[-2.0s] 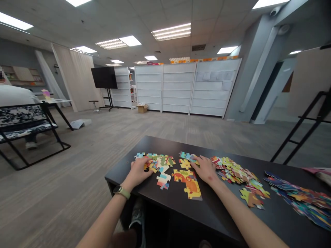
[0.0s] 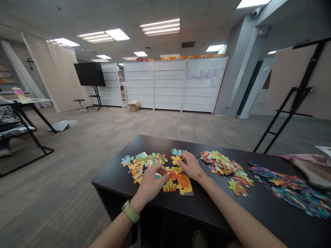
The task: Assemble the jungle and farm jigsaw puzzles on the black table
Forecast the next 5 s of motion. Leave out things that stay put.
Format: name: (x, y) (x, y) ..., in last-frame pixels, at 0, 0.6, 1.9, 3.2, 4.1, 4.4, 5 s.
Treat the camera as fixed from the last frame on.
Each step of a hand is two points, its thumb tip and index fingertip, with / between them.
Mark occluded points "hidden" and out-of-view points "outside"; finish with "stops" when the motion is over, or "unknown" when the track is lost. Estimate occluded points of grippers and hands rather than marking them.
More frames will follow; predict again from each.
yellow puzzle piece with red grass: (170, 185) (177, 190) stops
yellow multicolored puzzle piece: hidden hidden hidden hidden (138, 175) (154, 172) (166, 174)
left hand: (166, 173)/(165, 173) (172, 177)/(171, 181) (174, 176)/(179, 172) (155, 190)/(157, 178) (138, 181)/(140, 168) (150, 178)/(154, 166) (164, 179)/(168, 175)
right hand: (180, 160)/(179, 158) (180, 160)/(179, 158) (173, 159)/(172, 160) (175, 176)/(174, 168) (176, 166)/(175, 165) (178, 169)/(173, 167) (177, 180)/(175, 171)

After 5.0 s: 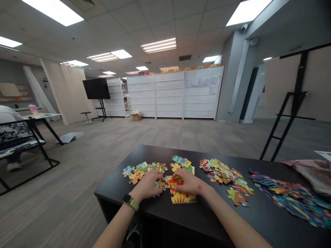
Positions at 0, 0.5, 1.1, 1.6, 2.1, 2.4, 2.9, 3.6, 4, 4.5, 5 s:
yellow multicolored puzzle piece: (164, 183) (164, 183) (164, 182) (167, 180) (166, 181) (155, 179) (136, 177) (133, 176) (130, 169) (128, 171) (168, 177)
orange and yellow puzzle piece: hidden hidden hidden hidden hidden hidden hidden hidden (124, 173) (122, 174) (154, 183)
left hand: (162, 188)/(166, 184) (164, 186)/(167, 184) (152, 188)/(161, 178) (164, 194)/(169, 187) (166, 190)/(168, 184) (157, 184)/(157, 173) (138, 179)/(138, 173) (131, 185)/(136, 170) (124, 176)/(128, 166) (129, 177)/(130, 165) (158, 188)/(160, 171)
right hand: (175, 189)/(173, 180) (174, 189)/(172, 180) (174, 188)/(172, 180) (174, 188)/(172, 180) (174, 188)/(172, 180) (175, 188)/(172, 180) (174, 188)/(172, 180) (174, 187)/(172, 179) (174, 187)/(172, 179) (173, 186)/(171, 178) (167, 176)/(167, 171)

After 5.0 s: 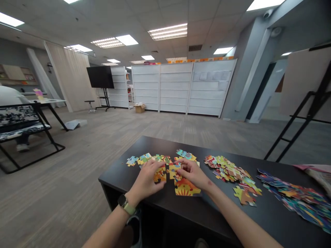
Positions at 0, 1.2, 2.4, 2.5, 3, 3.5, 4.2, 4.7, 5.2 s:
yellow multicolored puzzle piece: (174, 171) (172, 173) (162, 181) (162, 182) (161, 183) (159, 187) stops
orange and yellow puzzle piece: (160, 175) (155, 184) (151, 185) (151, 185) (151, 185) (151, 185) (152, 185) (155, 184) (156, 186)
left hand: (163, 180)/(166, 163) (159, 192)/(161, 178) (151, 183)/(153, 172) (151, 181)/(153, 171) (144, 174)/(146, 173) (145, 175)/(141, 174) (155, 190)/(153, 181) (158, 188)/(161, 184) (158, 187)/(162, 186)
right hand: (175, 170)/(173, 164) (173, 174)/(172, 168) (168, 188)/(163, 185) (168, 188)/(163, 186) (168, 191)/(160, 187) (166, 196)/(159, 190) (167, 189)/(160, 187) (183, 165)/(176, 161) (188, 166)/(182, 163)

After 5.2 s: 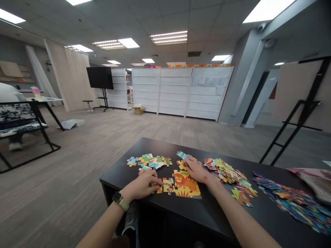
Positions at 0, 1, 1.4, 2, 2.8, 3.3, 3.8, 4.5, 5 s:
yellow multicolored puzzle piece: (168, 185) (168, 185) (168, 185) (168, 185) (168, 185) (163, 180) (168, 179) (163, 172) (164, 170)
orange and yellow puzzle piece: (158, 186) (152, 186) hidden hidden (153, 187) (153, 187) (153, 187) (153, 187) (151, 184)
yellow puzzle piece: (182, 165) (184, 166) (171, 169) (177, 179) (176, 176) (175, 178) (176, 177) (173, 182) (177, 180)
left hand: (160, 188)/(164, 186) (159, 186)/(155, 186) (170, 169)/(167, 164) (174, 173)/(176, 171) (160, 176)/(162, 172) (162, 188)/(164, 180) (165, 184)/(169, 180) (163, 176)/(165, 174) (152, 187)/(152, 176)
right hand: (188, 168)/(183, 165) (187, 163)/(182, 158) (175, 169)/(179, 166) (187, 180)/(184, 176) (189, 175)/(185, 174) (176, 184)/(172, 176) (176, 184)/(173, 182) (177, 189)/(174, 186) (181, 175)/(177, 177)

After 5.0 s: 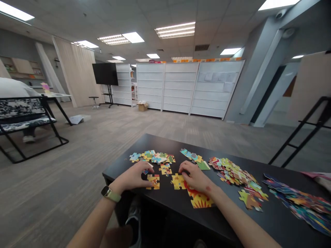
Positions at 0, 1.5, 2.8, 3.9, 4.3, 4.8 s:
orange and yellow puzzle piece: (153, 182) (160, 173) (155, 164) stops
blue, gray and yellow puzzle piece: hidden hidden (173, 173) (160, 182) (153, 177) (152, 175)
green puzzle piece: (203, 165) (203, 165) (203, 165) (198, 160) stops
left hand: (154, 185)/(155, 174) (159, 176)/(163, 175) (169, 173)/(172, 161) (159, 186)/(158, 175) (153, 180)/(149, 173) (152, 178)/(150, 167)
right hand: (185, 174)/(181, 175) (193, 168)/(185, 165) (181, 182)/(174, 162) (194, 163)/(196, 155) stops

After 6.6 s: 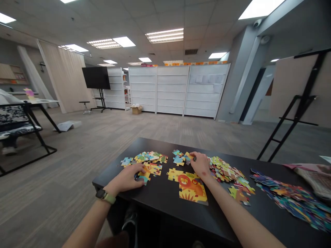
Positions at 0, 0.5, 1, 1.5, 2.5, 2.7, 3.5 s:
blue, gray and yellow puzzle piece: (144, 176) (151, 186) stops
teal and yellow puzzle piece: (188, 158) (174, 160) (157, 169) (150, 170) (137, 186) stops
left hand: (142, 183)/(145, 175) (157, 178)/(155, 175) (157, 168)/(155, 159) (148, 167)/(147, 164) (137, 180)/(135, 181) (139, 181)/(137, 179) (142, 185)/(142, 180)
right hand: (192, 159)/(189, 156) (178, 159)/(180, 155) (174, 163)/(173, 161) (174, 167)/(171, 168) (172, 170)/(168, 173) stops

